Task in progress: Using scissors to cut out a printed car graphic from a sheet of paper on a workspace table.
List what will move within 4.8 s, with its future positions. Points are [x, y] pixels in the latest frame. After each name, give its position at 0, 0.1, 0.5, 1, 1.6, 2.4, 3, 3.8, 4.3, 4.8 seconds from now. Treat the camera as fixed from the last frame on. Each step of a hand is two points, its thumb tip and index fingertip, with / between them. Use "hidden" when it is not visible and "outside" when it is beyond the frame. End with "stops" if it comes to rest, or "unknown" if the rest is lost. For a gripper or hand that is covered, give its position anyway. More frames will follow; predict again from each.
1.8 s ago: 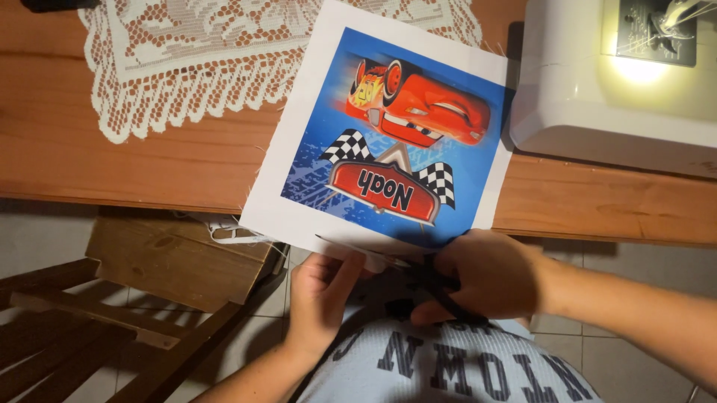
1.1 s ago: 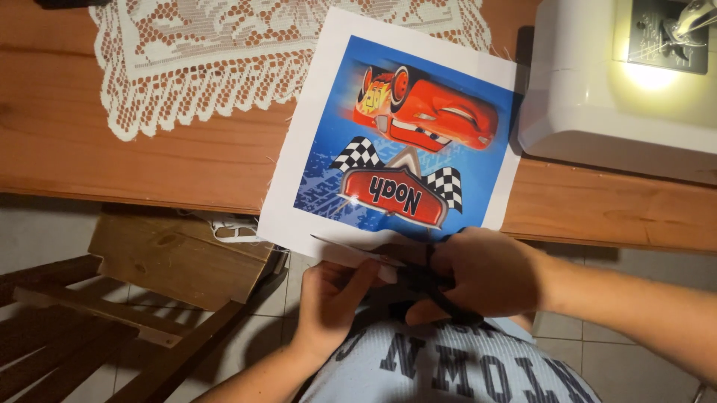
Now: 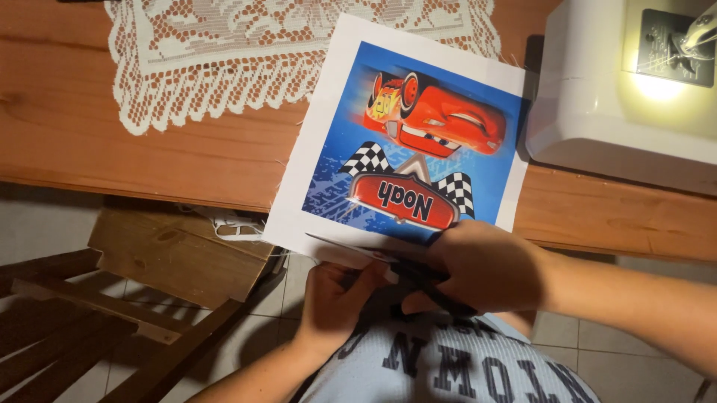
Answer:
printed car graphic sheet: [406, 147] [405, 147] [405, 147] [405, 150] [403, 151] [404, 154] [402, 155] [402, 156] [402, 156] [382, 141]
black-handled scissors: [390, 260] [387, 259] [376, 257] [368, 257] [361, 255] [344, 254] [335, 255] [322, 249] [316, 243] [355, 111]
left hand: [384, 268]/[390, 281] [382, 266]/[391, 280] [378, 269]/[391, 279] [384, 273]/[396, 275] [380, 271]/[394, 269] [384, 276]/[389, 281] [389, 272]/[394, 265] [383, 276]/[386, 278] [381, 274]/[384, 276] [306, 216]/[300, 209]
right hand: [405, 309]/[444, 286] [402, 309]/[451, 289] [394, 317]/[447, 289] [387, 316]/[441, 289] [379, 315]/[435, 288] [361, 310]/[418, 284] [379, 281]/[398, 282] [366, 283]/[388, 282] [364, 266]/[388, 274] [401, 156]/[414, 125]

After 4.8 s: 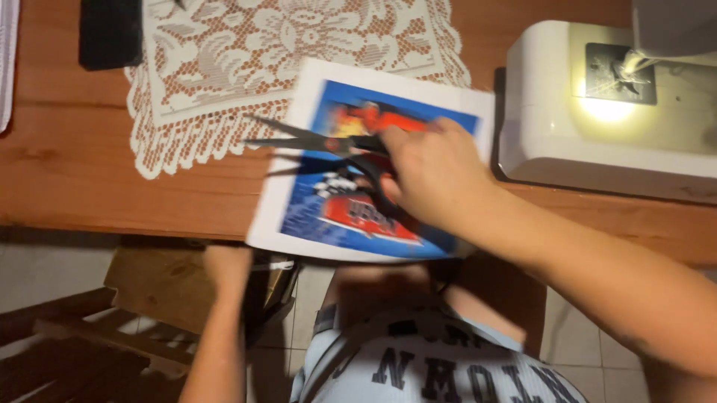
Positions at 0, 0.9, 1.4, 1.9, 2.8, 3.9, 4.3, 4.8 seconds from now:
printed car graphic sheet: [367, 170] [331, 141] [349, 158] [360, 174] [323, 162] [357, 217] [379, 230] [404, 248]
black-handled scissors: [342, 146] [626, 235] [551, 228] [516, 185] [542, 275] [438, 127] [457, 179] [461, 222]
left hand: [305, 244]/[300, 237] [429, 265]/[421, 188] [383, 237]/[398, 224] [420, 294]/[420, 240] [416, 259]/[420, 211] [385, 194]/[385, 167] [392, 204]/[395, 194] [402, 211]/[408, 210]
right hand: [386, 183]/[395, 155] [564, 285]/[567, 262] [524, 274]/[546, 249] [484, 228]/[491, 202] [518, 319]/[527, 298] [414, 201]/[428, 177] [469, 248]/[492, 222] [486, 283]/[510, 240]

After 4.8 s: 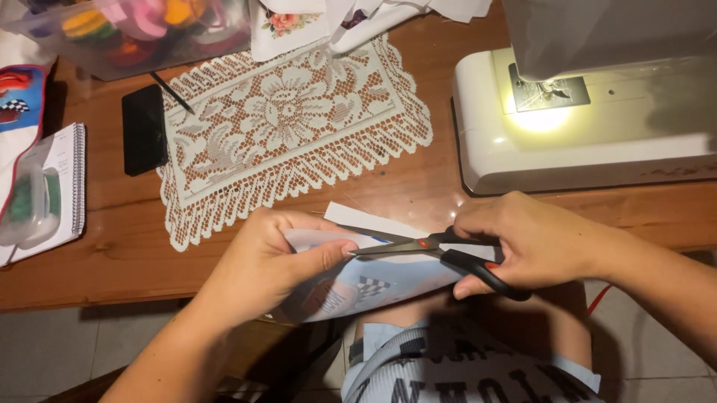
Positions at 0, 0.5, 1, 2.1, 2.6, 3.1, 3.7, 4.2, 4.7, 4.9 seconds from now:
printed car graphic sheet: [375, 278] [379, 280] [385, 279] [380, 279] [385, 281] [390, 281] [392, 284] stops
black-handled scissors: [430, 245] [434, 246] [439, 245] [447, 249] [452, 251] [453, 252] [456, 250] [455, 251] [456, 253] [457, 257]
left hand: [352, 249]/[363, 247] [357, 250]/[358, 261] [356, 248]/[362, 254] [368, 251]/[377, 256] [375, 256]/[385, 258] [379, 258]/[388, 260] [380, 259]/[391, 263] [375, 256]/[382, 271] [380, 268]/[386, 268] [383, 267]/[391, 271]
right hand: [460, 298]/[480, 254] [465, 297]/[485, 251] [470, 292]/[503, 255] [478, 300]/[516, 261] [482, 307]/[525, 263] [481, 307]/[527, 262] [486, 300]/[533, 260] stops

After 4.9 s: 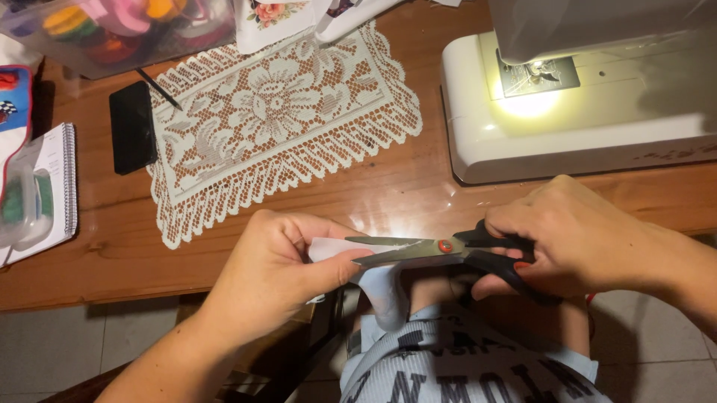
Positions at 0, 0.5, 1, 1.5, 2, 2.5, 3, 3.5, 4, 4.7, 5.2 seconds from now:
black-handled scissors: [448, 247] [447, 248] [445, 246] [445, 240] [443, 238] [442, 241] [437, 241] [436, 239] [434, 241] stops
left hand: [368, 260]/[377, 264] [374, 262]/[383, 263] [378, 261]/[385, 260] [383, 252]/[382, 284] [382, 247]/[392, 270] [385, 250]/[393, 266] [395, 251]/[407, 271] [394, 255]/[414, 260] [389, 254]/[416, 254] [398, 257]/[400, 291] [400, 260]/[376, 306]
right hand: [480, 291]/[525, 252] [481, 288]/[527, 253] [474, 293]/[518, 254] [475, 287]/[515, 250] [471, 287]/[512, 251] [470, 290]/[507, 253] [467, 291]/[512, 252] [465, 286]/[504, 252] [463, 294]/[505, 255] [459, 291]/[503, 255] [456, 287]/[497, 252]

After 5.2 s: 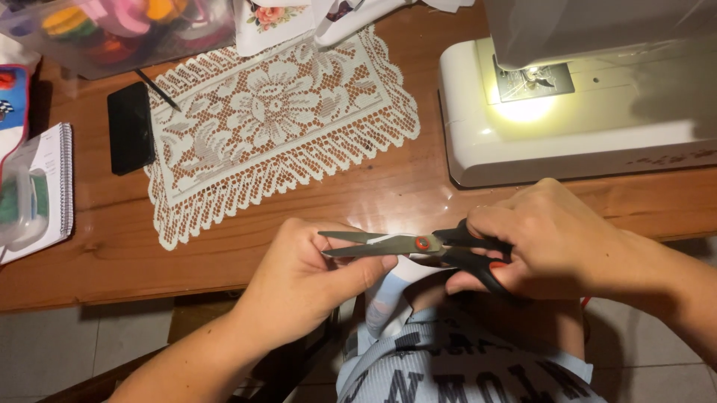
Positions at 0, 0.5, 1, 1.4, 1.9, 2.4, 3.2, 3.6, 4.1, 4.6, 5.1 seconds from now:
printed car graphic sheet: [390, 287] [392, 290] [192, 174] [252, 136] [325, 146] [327, 155] [309, 172] [321, 173] [322, 169] [323, 171] [333, 172]
black-handled scissors: [427, 244] [431, 233] [483, 364] [522, 306] [517, 301] [522, 290] [529, 281] [546, 286] [538, 282] [493, 316] [442, 319]
left hand: [400, 260]/[376, 306] [394, 268]/[412, 276] [135, 113]/[152, 114] [321, 171]/[324, 182] [315, 181]/[329, 160] [299, 167]/[325, 146] [332, 253]/[361, 212] [392, 212]/[377, 152] [394, 206]/[369, 155] [325, 271]/[336, 290] [357, 277]/[367, 290]
right hand: [454, 288]/[495, 253] [457, 279]/[500, 251] [536, 363]/[540, 339] [518, 354]/[545, 319] [510, 352]/[512, 310] [514, 336]/[536, 313] [516, 326]/[536, 302] [520, 326]/[542, 314] [527, 330]/[536, 317] [493, 359]/[489, 342] [449, 361]/[433, 330]

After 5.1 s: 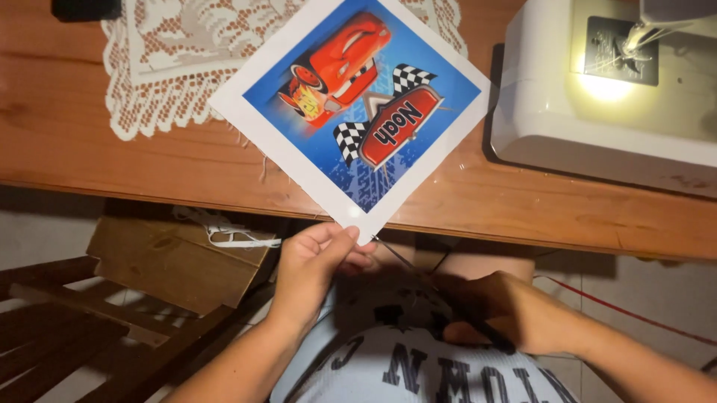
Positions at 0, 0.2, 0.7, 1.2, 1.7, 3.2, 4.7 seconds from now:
printed car graphic sheet: [361, 103] [363, 108] [366, 120] [364, 122] [369, 125] [369, 141] [372, 138]
black-handled scissors: [439, 291] [432, 289] [426, 284] [427, 289] [424, 284] [414, 278] [401, 269]
left hand: [357, 229]/[362, 245] [369, 244]/[377, 255] [383, 258]/[384, 265] [383, 258]/[385, 271] [396, 263]/[396, 273] [382, 265]/[391, 279] [383, 282]/[392, 273]
right hand: [445, 335]/[422, 299] [437, 331]/[432, 314] [437, 334]/[445, 315] [440, 335]/[467, 324] [436, 333]/[423, 292] [425, 330]/[437, 305] [413, 316]/[447, 306]

